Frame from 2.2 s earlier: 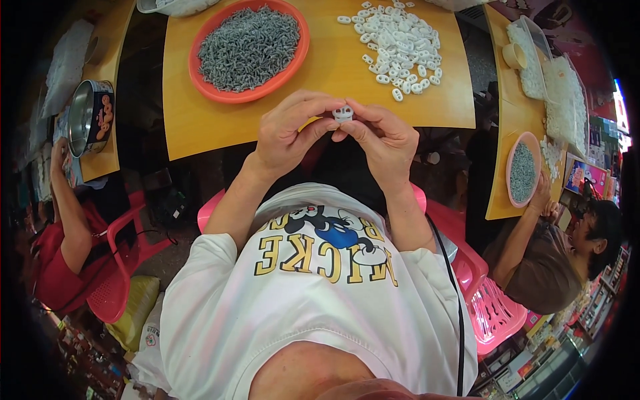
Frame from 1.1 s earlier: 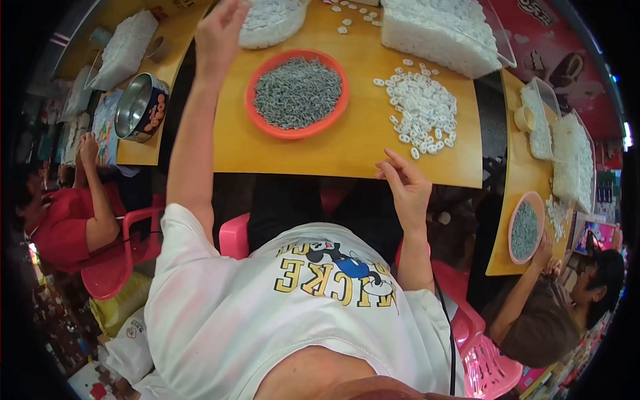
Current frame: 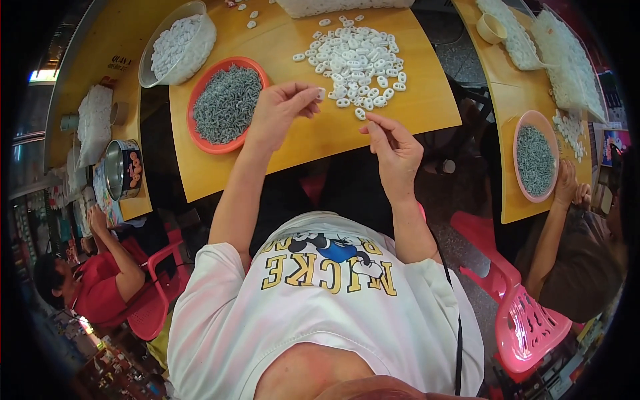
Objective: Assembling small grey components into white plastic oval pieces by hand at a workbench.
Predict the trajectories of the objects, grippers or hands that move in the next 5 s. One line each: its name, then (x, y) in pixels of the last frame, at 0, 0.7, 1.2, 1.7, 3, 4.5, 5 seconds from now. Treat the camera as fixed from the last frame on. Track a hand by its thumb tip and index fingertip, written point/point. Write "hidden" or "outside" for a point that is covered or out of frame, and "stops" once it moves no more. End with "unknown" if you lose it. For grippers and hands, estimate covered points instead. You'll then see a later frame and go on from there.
white plastic oval piece: (320, 94) (350, 131) (358, 134) (346, 137) (269, 139) (281, 139) (285, 138)
small grey pins: hidden hidden hidden hidden (258, 140) (275, 142) (283, 140)
left hand: (317, 93)/(321, 95) (342, 129)/(347, 126) (290, 133)/(289, 121) (250, 120)/(248, 117) (251, 145)/(250, 136) (264, 140)/(270, 124) (274, 138)/(281, 137)
right hand: (372, 127)/(369, 115) (356, 136)/(355, 127) (361, 137)/(360, 131) (348, 140)/(347, 126) (273, 142)/(273, 132) (285, 140)/(287, 136) (289, 141)/(291, 135)

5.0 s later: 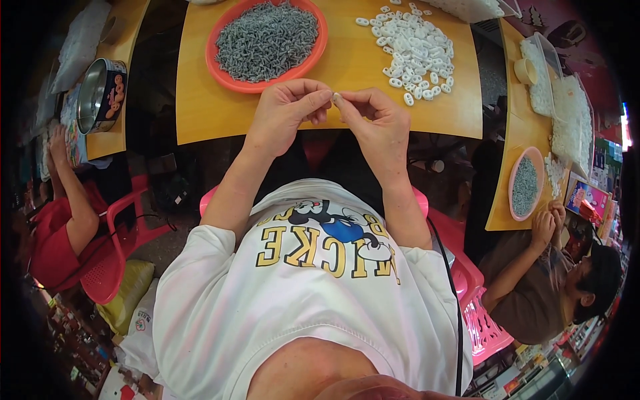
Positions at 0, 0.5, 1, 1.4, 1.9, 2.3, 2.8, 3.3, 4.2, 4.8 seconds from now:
white plastic oval piece: (336, 97) (343, 96) (357, 97) (358, 104) (362, 111) (366, 110) (405, 113) (401, 113) (392, 111) (400, 89)
small grey pins: (333, 98) (342, 95) (355, 98) (357, 104) (361, 112) (365, 111) hidden hidden hidden hidden
left hand: (325, 93)/(330, 94) (333, 93)/(339, 96) (344, 93)/(347, 96) (347, 97)/(352, 101) (353, 108)/(355, 110) (356, 110)/(357, 110) (361, 80)/(358, 56) (357, 99)/(371, 43) (179, 183)/(176, 185) (219, 144)/(215, 142)
right hand: (342, 102)/(343, 96) (346, 101)/(346, 97) (363, 99)/(363, 94) (365, 106)/(363, 100) (367, 114)/(366, 109) (370, 114)/(368, 109) (409, 116)/(409, 109) (406, 115)/(404, 110) (398, 111)/(395, 108) (405, 95)/(399, 83)

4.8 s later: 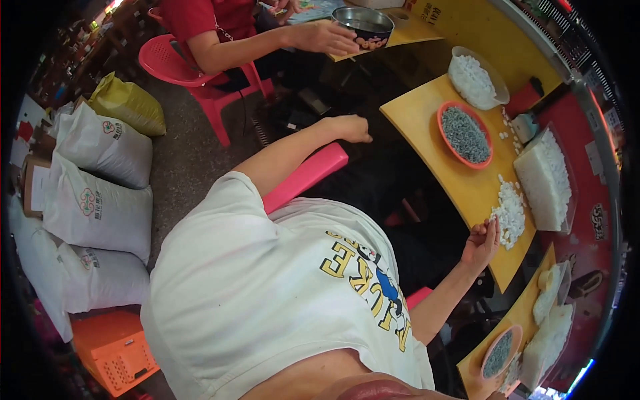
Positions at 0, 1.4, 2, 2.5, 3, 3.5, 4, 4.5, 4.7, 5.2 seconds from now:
white plastic oval piece: (493, 218) (494, 218) (504, 228) (508, 228) (506, 227) (506, 229) (501, 223) (496, 218) (505, 227) (508, 226)
left hand: (367, 141)/(360, 138) (327, 51)/(385, 69) unknown
right hand: (493, 223)/(495, 215) (495, 223)/(496, 213) (503, 235)/(506, 225) (507, 237)/(511, 227) (505, 237)/(509, 226) (505, 237)/(508, 228) (501, 243)/(503, 234) (497, 223)/(497, 217) (504, 233)/(506, 227) (506, 232)/(507, 225)

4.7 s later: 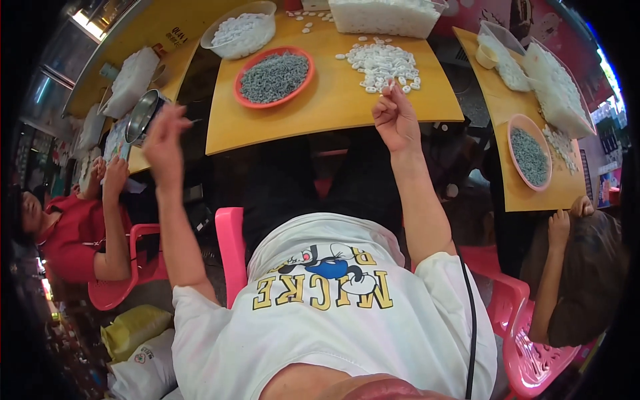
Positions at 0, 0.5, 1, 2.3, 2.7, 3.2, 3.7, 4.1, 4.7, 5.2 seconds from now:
white plastic oval piece: (390, 83) (390, 80) (369, 84) (310, 145) stops
white plastic oval piece: (340, 56) (345, 56) hidden (302, 138) stops
left hand: (177, 113)/(175, 102) (340, 64)/(342, 56) (340, 67)/(341, 63) (294, 141)/(299, 133) (294, 140)/(299, 132) (296, 141)/(300, 132) (296, 142)/(301, 134) (300, 145)/(302, 132) (303, 154)/(304, 133) (301, 155)/(302, 136)
right hand: (396, 88)/(391, 82) (395, 85)/(389, 80) (378, 87)/(374, 80) (316, 142)/(313, 139) (315, 143)/(314, 140) (314, 142)/(313, 140) (315, 144)/(310, 130) (314, 148)/(306, 130) stops

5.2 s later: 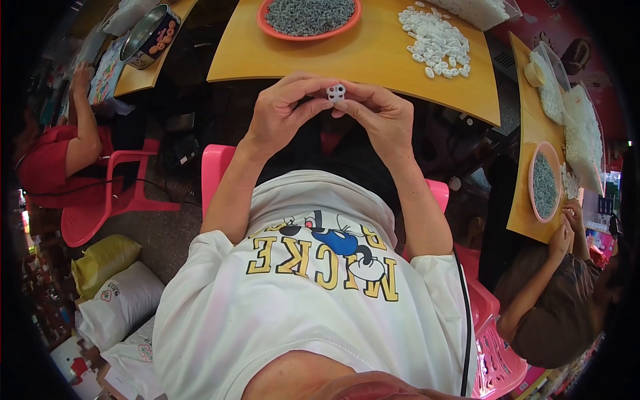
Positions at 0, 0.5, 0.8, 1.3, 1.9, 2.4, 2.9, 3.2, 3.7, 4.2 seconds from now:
white plastic oval piece: (336, 96) (338, 98) (337, 93) (315, 32) hidden hidden hidden hidden hidden hidden
white plastic oval piece: (336, 90) (338, 94) (337, 88) (315, 27) hidden hidden hidden hidden hidden hidden
white plastic oval piece: hidden hidden hidden hidden hidden hidden (379, 58) (390, 60) (394, 56) (393, 55)
left hand: (326, 104)/(334, 82) (330, 103)/(337, 87) (326, 97)/(333, 79) (304, 26)/(307, 23) (401, 48)/(399, 42) (395, 48)/(392, 42) (374, 58)/(376, 54) (352, 42)/(349, 38) (299, 26)/(295, 23) (295, 13)/(297, 8)
right hand: (344, 103)/(340, 83) (346, 103)/(341, 89) (345, 100)/(341, 80) (410, 67)/(401, 59) (496, 84)/(489, 78) (481, 72)/(474, 67) (388, 62)/(387, 57) (394, 63)/(390, 62) (399, 58)/(394, 58) (395, 58)/(391, 57)

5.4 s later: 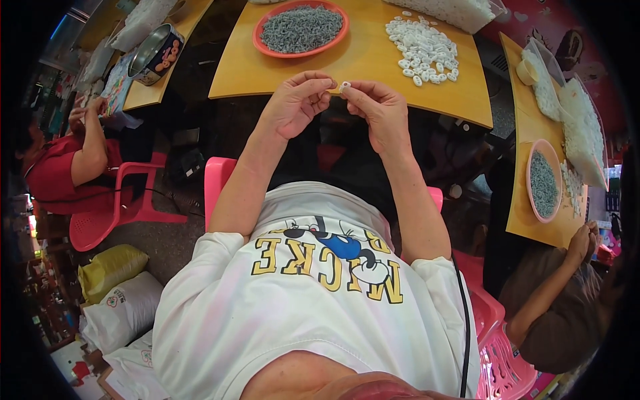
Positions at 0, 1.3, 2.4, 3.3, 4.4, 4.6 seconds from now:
white plastic oval piece: (345, 87) (342, 94) (340, 94) (463, 67) (339, 92) (338, 93)
white plastic oval piece: (408, 72) (408, 72) (408, 72) (410, 73) (328, 82) (332, 83)
small grey pins: (333, 82) (339, 95) (338, 95) hidden (337, 93) (336, 94)
left hand: (323, 81)/(325, 76) (327, 90)/(331, 82) (327, 95)/(330, 88) (407, 75)/(409, 66) (316, 78)/(326, 75) (320, 82)/(327, 76)
right hand: (349, 90)/(347, 84) (346, 97)/(345, 92) (341, 98)/(341, 94) (463, 72)/(467, 69) (345, 94)/(343, 88) (345, 95)/(343, 89)

